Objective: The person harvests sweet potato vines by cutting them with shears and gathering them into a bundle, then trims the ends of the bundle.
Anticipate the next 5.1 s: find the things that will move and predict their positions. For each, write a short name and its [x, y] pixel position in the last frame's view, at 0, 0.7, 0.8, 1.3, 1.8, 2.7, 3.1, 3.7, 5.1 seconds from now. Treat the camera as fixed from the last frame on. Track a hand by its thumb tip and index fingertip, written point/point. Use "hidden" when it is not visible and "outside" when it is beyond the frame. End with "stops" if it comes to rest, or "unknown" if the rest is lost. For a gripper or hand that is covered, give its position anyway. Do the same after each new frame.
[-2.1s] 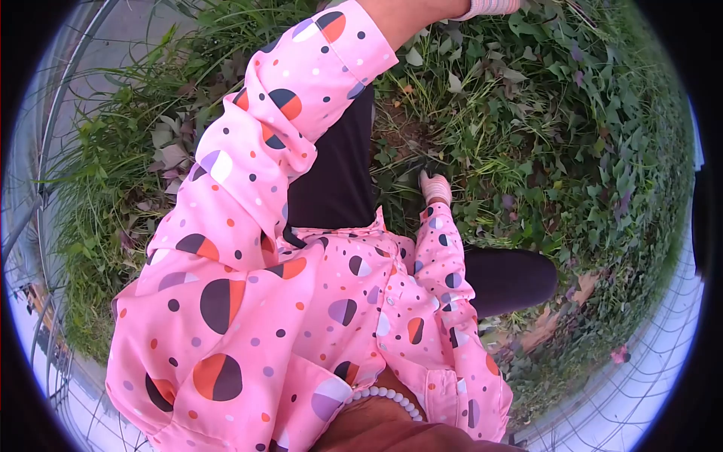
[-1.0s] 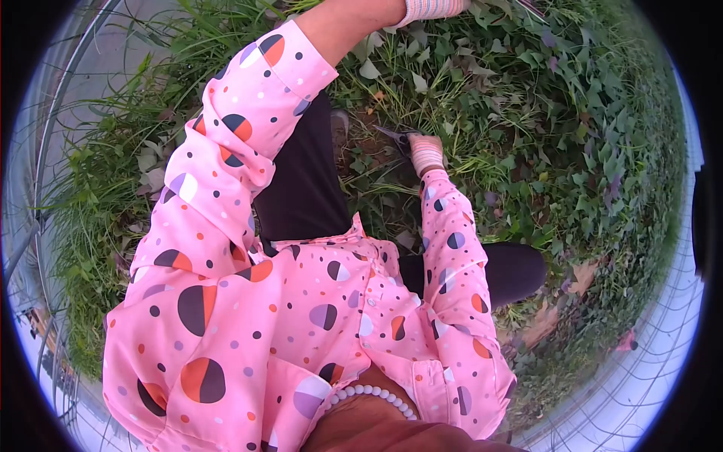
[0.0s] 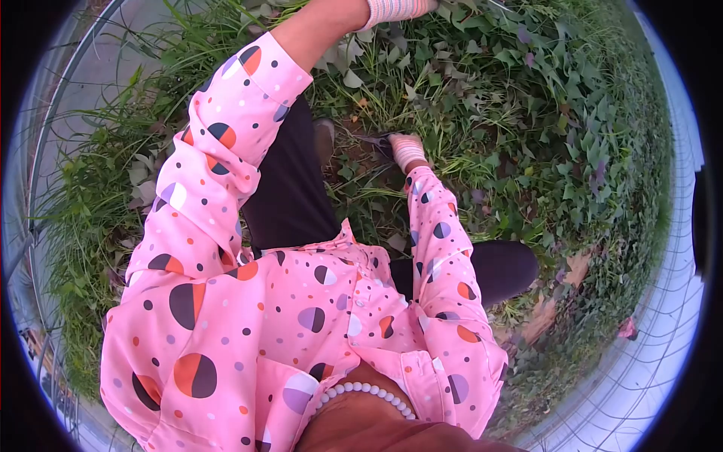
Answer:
black metal shears: [381, 142] [541, 94] [576, 96] [563, 62] [417, 150] [396, 155] [385, 158] [401, 123] [406, 145]
bundle of sweet potato vines: [446, 9] outside [441, 20] [471, 45] [359, 14] [335, 32] [324, 40] [328, 25] [340, 38]
left hand: outside outside [493, 31]/[476, 10] [502, 32]/[505, 21] outside unknown
right hand: [398, 147]/[394, 141] [516, 82]/[520, 82] [547, 81]/[548, 78] [530, 57]/[528, 50] [412, 146]/[417, 151] unknown

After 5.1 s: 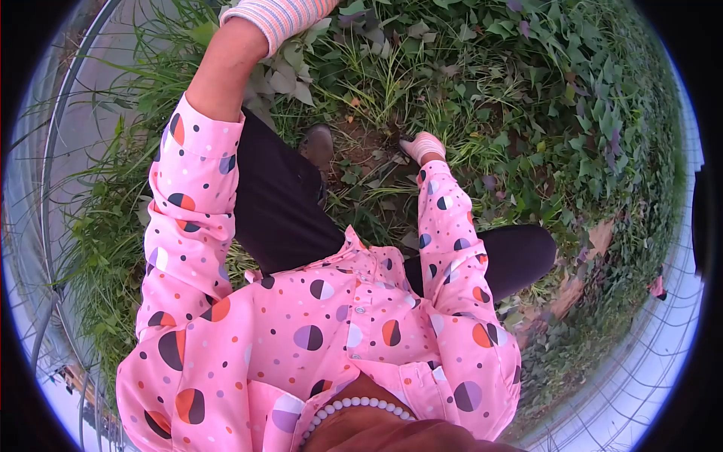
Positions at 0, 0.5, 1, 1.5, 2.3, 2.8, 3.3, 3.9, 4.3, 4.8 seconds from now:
black metal shears: [406, 139] [396, 129] [407, 107] [386, 108] [485, 127] [532, 143] [574, 151] [570, 152] [579, 143] [604, 158]
bundle of sweet potato vines: [291, 56] [305, 55] [320, 41] [349, 3] [358, 39] [476, 107] [518, 112] [503, 128] [502, 147] [505, 165]
left hand: outside outside outside outside [376, 25]/[368, 15] [471, 137]/[485, 112] [506, 123]/[529, 108] [510, 86]/[529, 95] [510, 135]/[522, 118] [555, 151]/[553, 135]
right hand: [402, 142]/[419, 145] [396, 138]/[406, 137] [399, 112]/[404, 112] [386, 118]/[394, 116] [468, 130]/[465, 129] [516, 150]/[512, 127] [557, 145]/[549, 141] [552, 146]/[546, 149] [552, 154]/[550, 138] [581, 158]/[577, 151]

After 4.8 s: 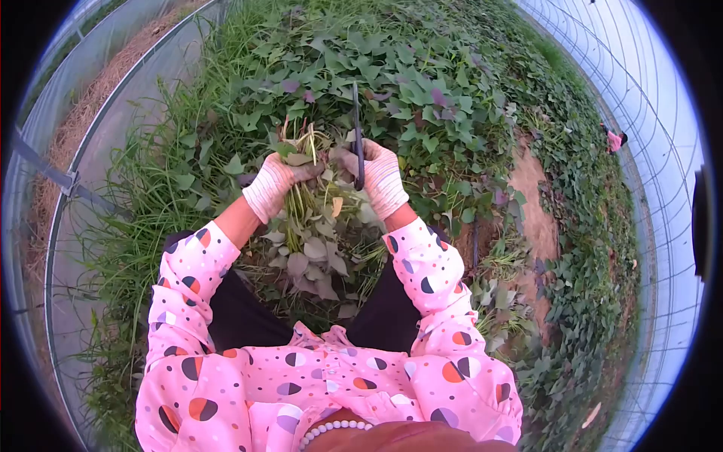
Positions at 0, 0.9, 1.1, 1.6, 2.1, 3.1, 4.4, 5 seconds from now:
black metal shears: [358, 136] [351, 136] [348, 137] [333, 141] [335, 134] [394, 121] [420, 117] [397, 118]
bundle of sweet potato vines: [305, 198] [300, 203] [301, 200] [312, 192] [308, 192] [301, 183] [316, 200] [326, 212]
left hand: [321, 166]/[320, 159] [314, 159]/[309, 154] [312, 160]/[310, 155] [325, 169]/[321, 165] [316, 164]/[311, 155] [291, 144]/[291, 137] [313, 184]/[320, 179] [337, 194]/[340, 183]
right hand: [339, 153]/[342, 151] [329, 151]/[333, 149] [327, 149]/[332, 149] [328, 152]/[337, 148] [327, 151]/[339, 150] [371, 126]/[373, 128] [392, 132]/[387, 127] [368, 121]/[366, 118]

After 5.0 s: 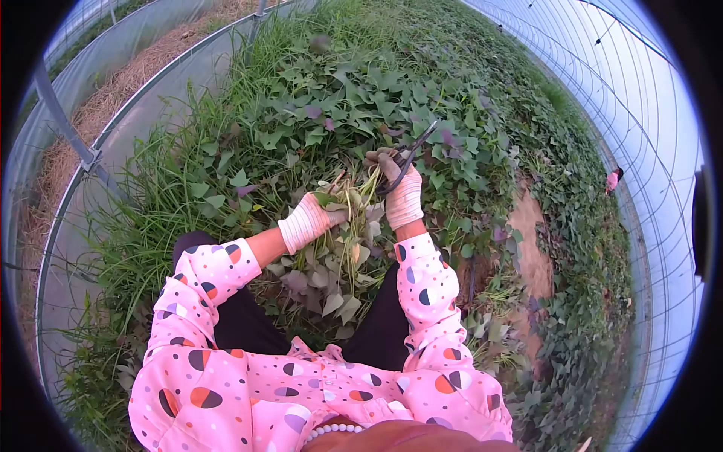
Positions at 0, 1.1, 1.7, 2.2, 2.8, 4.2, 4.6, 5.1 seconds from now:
black metal shears: [409, 155] [409, 157] [384, 156] [387, 182] [382, 171] [398, 159] [371, 165] [365, 165]
bundle of sweet potato vines: [339, 232] [318, 226] [315, 229] [301, 249] [302, 234] [310, 223] [322, 225] [320, 226]
left hand: [351, 217]/[354, 208] [333, 182]/[331, 185] [326, 174]/[335, 170] [316, 216]/[324, 211] [319, 203]/[326, 188] [307, 175]/[318, 162] [330, 202]/[339, 187] [330, 208]/[346, 198]
right hand: [384, 156]/[382, 153] [387, 162]/[383, 164] [361, 173]/[360, 177] [367, 175]/[363, 175] [359, 182]/[360, 184] [370, 165]/[370, 172] [346, 177]/[350, 176] [340, 180]/[347, 176]

